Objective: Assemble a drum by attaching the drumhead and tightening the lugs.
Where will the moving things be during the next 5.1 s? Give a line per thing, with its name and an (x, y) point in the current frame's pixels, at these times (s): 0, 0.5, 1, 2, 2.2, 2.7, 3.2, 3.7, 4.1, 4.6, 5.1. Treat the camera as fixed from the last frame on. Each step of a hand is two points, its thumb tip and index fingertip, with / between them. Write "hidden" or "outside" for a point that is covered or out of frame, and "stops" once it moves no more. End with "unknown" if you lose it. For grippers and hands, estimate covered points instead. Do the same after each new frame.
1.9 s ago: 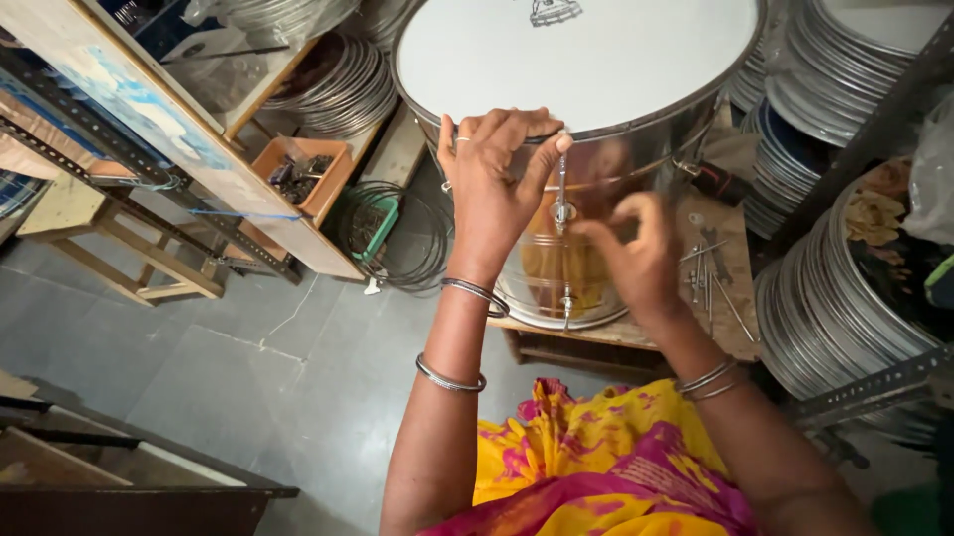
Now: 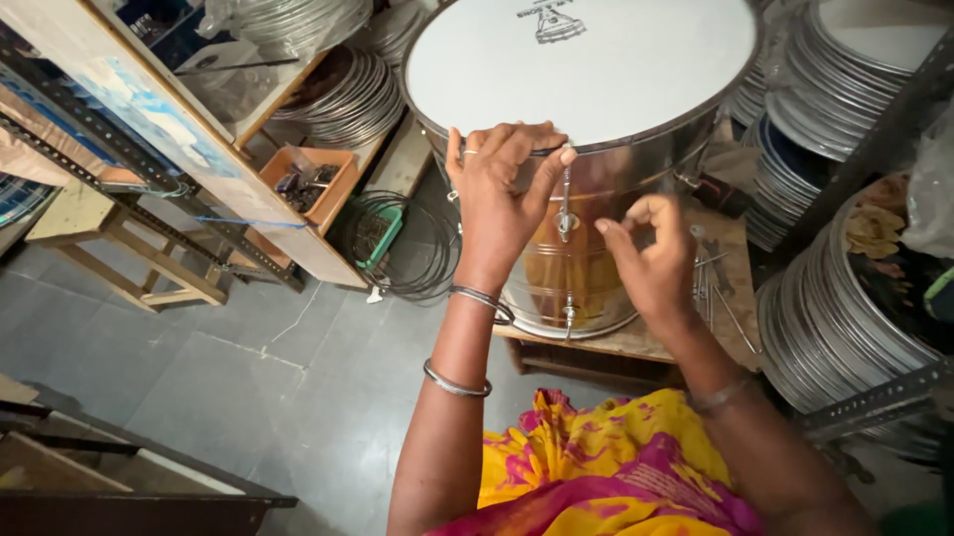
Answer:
hooked metal tension rod: (735, 317) (735, 317) (735, 317) (715, 306) (720, 311) (725, 322) (735, 281) (770, 134) (719, 147) (708, 147) (689, 158)
left hand: (576, 157)/(563, 144) (562, 149)/(549, 139) (575, 147)/(562, 137) (638, 153)/(643, 121) stops

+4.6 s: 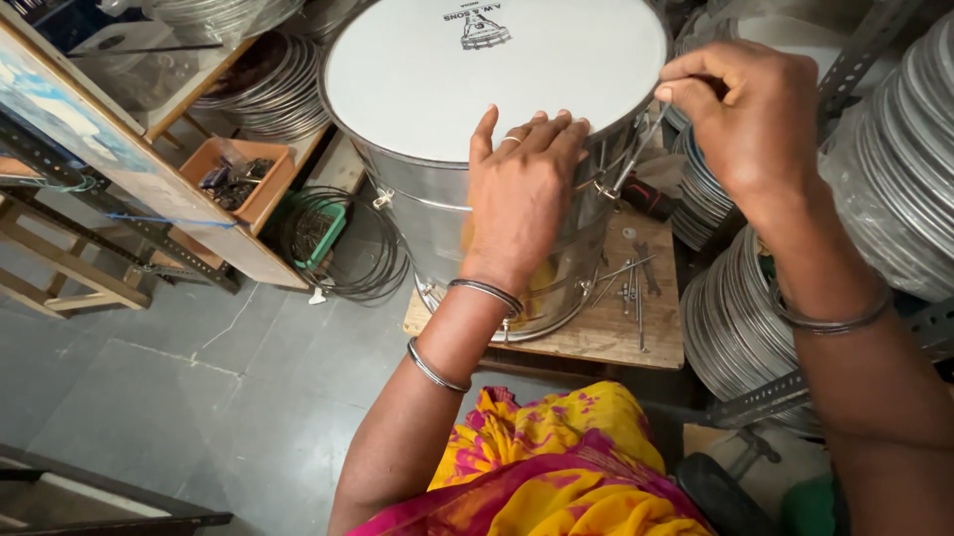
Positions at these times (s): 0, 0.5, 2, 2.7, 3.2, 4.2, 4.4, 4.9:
hooked metal tension rod: (639, 149) (624, 161) (636, 147) (636, 147) (637, 156) hidden hidden hidden
left hand: (577, 152)/(582, 125) (577, 151)/(583, 126) (577, 151)/(587, 120) (587, 144)/(592, 112) (630, 125)/(637, 112) (644, 185)/(656, 149) (621, 180)/(627, 159) (626, 180)/(627, 157)
right hand: (666, 82)/(666, 73) (635, 103)/(638, 94) (628, 290)/(625, 290) (637, 276)/(632, 274) (619, 237)/(613, 230) (610, 225)/(608, 213) stops

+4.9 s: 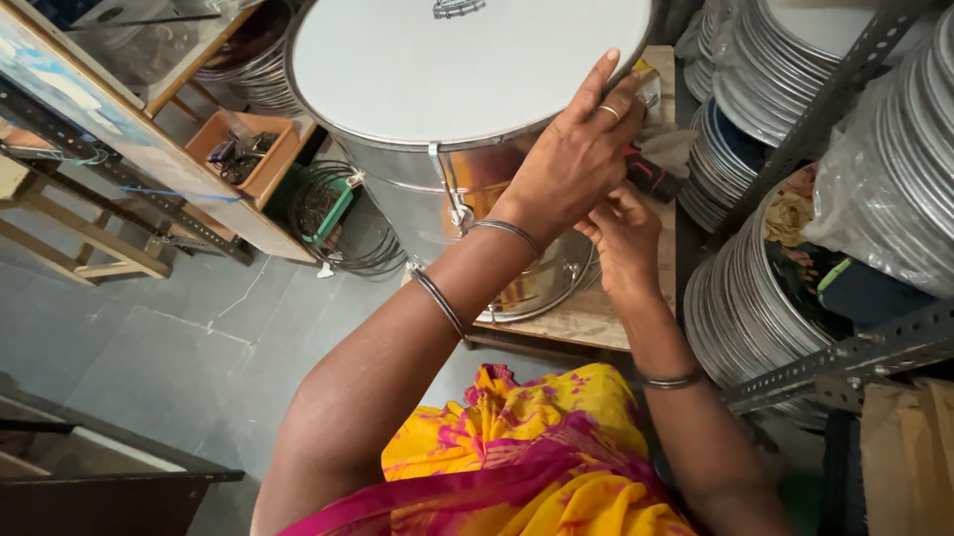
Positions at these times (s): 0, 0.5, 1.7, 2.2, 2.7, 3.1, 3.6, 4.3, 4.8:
hooked metal tension rod: hidden hidden (566, 108) (567, 150) hidden hidden hidden hidden hidden
left hand: (600, 157)/(603, 131) (599, 156)/(605, 114) (579, 182)/(601, 131) (584, 108)/(562, 92) (575, 112)/(558, 95) (574, 111)/(559, 96) (575, 111)/(559, 95) (575, 112)/(556, 97) (580, 94)/(561, 87)
right hand: (591, 201)/(590, 194) (587, 194)/(592, 195) (582, 192)/(582, 188) (569, 198)/(582, 185) (576, 200)/(578, 185) (579, 198)/(581, 188) (571, 202)/(584, 189) (570, 198)/(584, 189) (577, 193)/(577, 182)

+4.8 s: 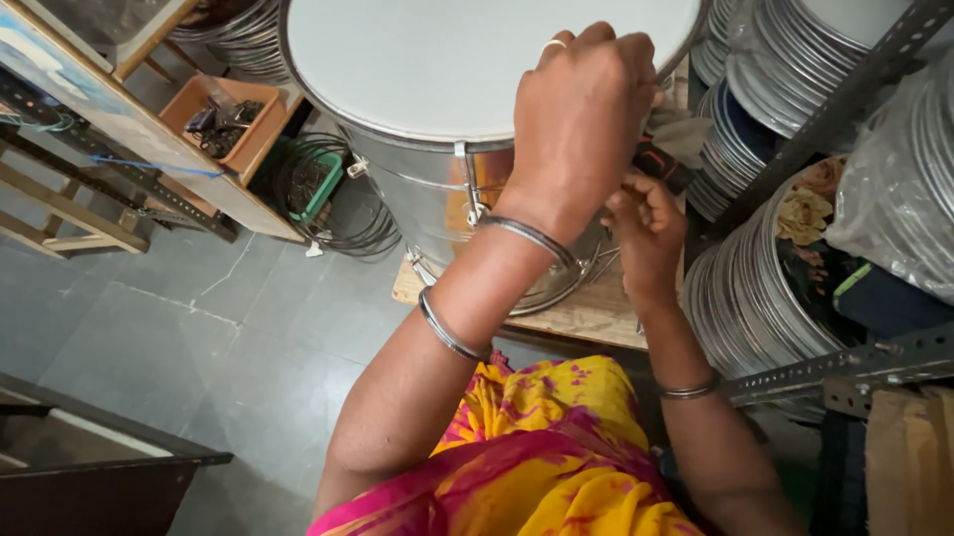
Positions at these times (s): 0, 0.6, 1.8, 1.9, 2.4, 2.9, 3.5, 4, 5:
left hand: (652, 88)/(632, 80) (659, 85)/(637, 80) (660, 83)/(638, 77) (659, 81)/(639, 75) (653, 79)/(636, 74) (648, 78)/(633, 73) (636, 71)/(629, 69) (646, 79)/(624, 69) (664, 73)/(632, 67)
right hand: (620, 192)/(618, 180) (634, 199)/(635, 186) (629, 175)/(743, 83) (661, 156)/(771, 93) (632, 184)/(721, 104) (620, 192)/(706, 96) (602, 184)/(623, 177) (613, 183)/(624, 171) (622, 184)/(626, 172)

